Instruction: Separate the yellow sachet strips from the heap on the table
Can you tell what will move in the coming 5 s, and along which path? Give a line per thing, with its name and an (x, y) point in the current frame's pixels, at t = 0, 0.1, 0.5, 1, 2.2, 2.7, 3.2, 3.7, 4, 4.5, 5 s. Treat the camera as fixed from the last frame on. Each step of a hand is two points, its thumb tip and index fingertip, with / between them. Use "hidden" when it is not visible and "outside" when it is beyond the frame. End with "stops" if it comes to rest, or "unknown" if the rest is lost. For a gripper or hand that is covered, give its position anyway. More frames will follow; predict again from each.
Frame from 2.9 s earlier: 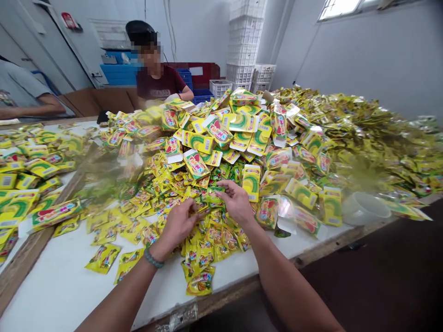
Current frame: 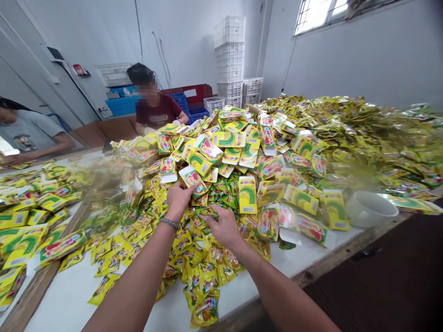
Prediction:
small yellow printed carton: hidden (188, 182) (160, 206) (182, 242) (185, 245) (179, 255) hidden hidden hidden hidden hidden
small yellow printed carton: hidden hidden (193, 208) (193, 208) (193, 208) (193, 208) (195, 219) (157, 230) (165, 235) (172, 253) (171, 250)
right hand: (202, 215)/(206, 219) (201, 217)/(206, 221) (200, 219)/(202, 216) (199, 216)/(197, 208) (195, 224)/(196, 227) (185, 239)/(182, 227) (210, 216)/(209, 205) (200, 226)/(205, 214) (204, 222)/(205, 217) (194, 229)/(191, 222) (222, 220)/(227, 210)

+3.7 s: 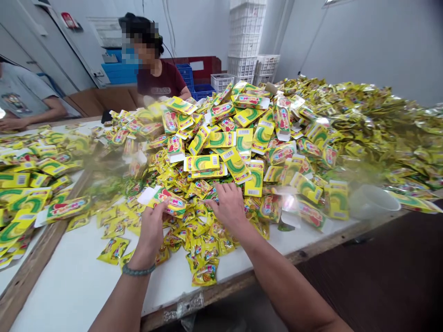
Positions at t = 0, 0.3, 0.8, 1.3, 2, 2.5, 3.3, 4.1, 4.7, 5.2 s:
small yellow printed carton: (166, 200) (174, 205) (182, 222) (180, 220) (162, 216) (180, 227) (183, 230) (183, 226) (182, 220) hidden
left hand: (173, 198)/(173, 204) (183, 206)/(174, 198) (192, 215)/(193, 209) (185, 209)/(184, 201) (170, 205)/(168, 194) (187, 216)/(188, 205) (195, 217)/(194, 206) (193, 213)/(192, 204) (192, 210)/(193, 202) unknown
right hand: (203, 203)/(209, 193) (207, 199)/(209, 195) (198, 205)/(195, 199) (225, 200)/(230, 191) (202, 209)/(209, 216) (202, 203)/(216, 206) (196, 208)/(206, 211) (196, 210)/(196, 214) (191, 219)/(193, 209) (214, 201)/(214, 192)

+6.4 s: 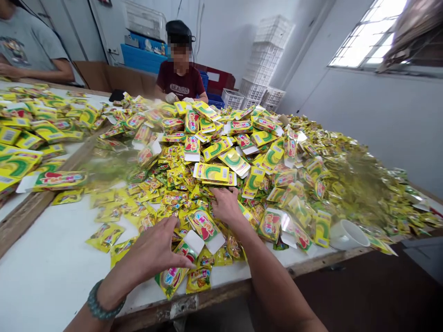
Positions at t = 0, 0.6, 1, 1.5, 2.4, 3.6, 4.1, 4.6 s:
small yellow printed carton: (177, 266) (173, 215) (185, 215) (186, 226) (191, 226) (184, 226) (182, 228) hidden
left hand: (193, 262)/(182, 234) (178, 214)/(169, 206) (189, 209)/(185, 200) (194, 218)/(191, 209) (197, 218)/(195, 202) (193, 216)/(191, 200) (193, 215)/(192, 205) unknown
right hand: (215, 201)/(209, 195) (214, 193)/(214, 185) (211, 197)/(211, 189) (206, 207)/(202, 197) (207, 197)/(212, 193) (199, 207)/(204, 205) (192, 213)/(191, 208) (188, 221)/(190, 212)

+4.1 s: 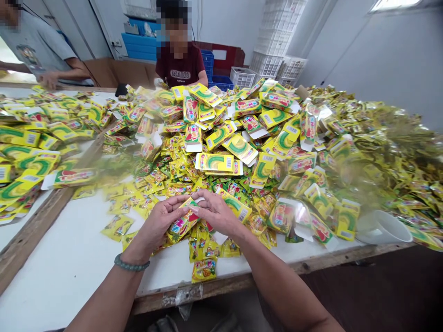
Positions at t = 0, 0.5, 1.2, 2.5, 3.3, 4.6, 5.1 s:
right hand: (192, 206)/(192, 201) (191, 214)/(193, 204) (190, 197)/(191, 187) (200, 192)/(205, 192) (202, 191)/(206, 192) (197, 194)/(202, 196) (213, 183)/(215, 185)

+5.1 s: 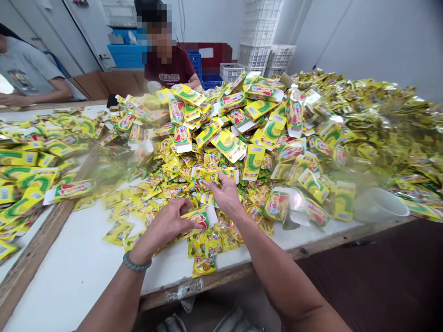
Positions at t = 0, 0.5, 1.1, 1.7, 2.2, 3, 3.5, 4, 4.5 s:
small yellow printed carton: (199, 219) (186, 206) (190, 210) (185, 206) (173, 204) hidden hidden hidden hidden
small yellow printed carton: hidden hidden hidden hidden hidden (206, 221) (211, 221) (186, 207) (174, 190)
left hand: (203, 223)/(192, 213) (184, 201)/(181, 197) (194, 203)/(189, 198) (185, 197)/(183, 192) (168, 196)/(169, 194) (201, 204)/(198, 198) (214, 227)/(210, 200) (185, 200)/(179, 201) (178, 197)/(155, 178)
right hand: (204, 181)/(208, 182) (204, 183)/(204, 180) (199, 192)/(199, 190) (190, 196)/(192, 189) (199, 189)/(202, 185) (200, 200)/(196, 196) (225, 202)/(224, 192) (210, 184)/(212, 181) (194, 197)/(196, 190)

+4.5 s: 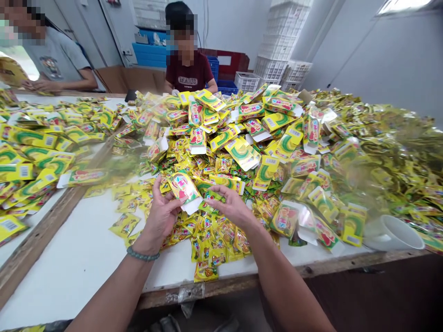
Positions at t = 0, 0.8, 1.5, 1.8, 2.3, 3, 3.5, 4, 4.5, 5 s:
small yellow printed carton: (184, 190) (197, 212) (193, 218) (178, 203) (186, 208) (189, 217) (190, 210) (188, 215) (189, 216) (176, 222)
left hand: (188, 197)/(167, 175) (197, 207)/(191, 209) (199, 209)/(197, 202) (181, 198)/(179, 187) (190, 201)/(187, 193) (196, 206)/(196, 198) (193, 203)/(195, 193) (194, 204)/(196, 194) (197, 201)/(198, 197) (184, 212)/(180, 212)
right hand: (205, 199)/(206, 192) (215, 194)/(209, 184) (208, 199)/(207, 189) (203, 230)/(204, 219) (215, 191)/(221, 195) (207, 193)/(216, 194) (205, 195)/(209, 196) (201, 202)/(198, 206) (194, 206)/(193, 208) (209, 193)/(208, 194)

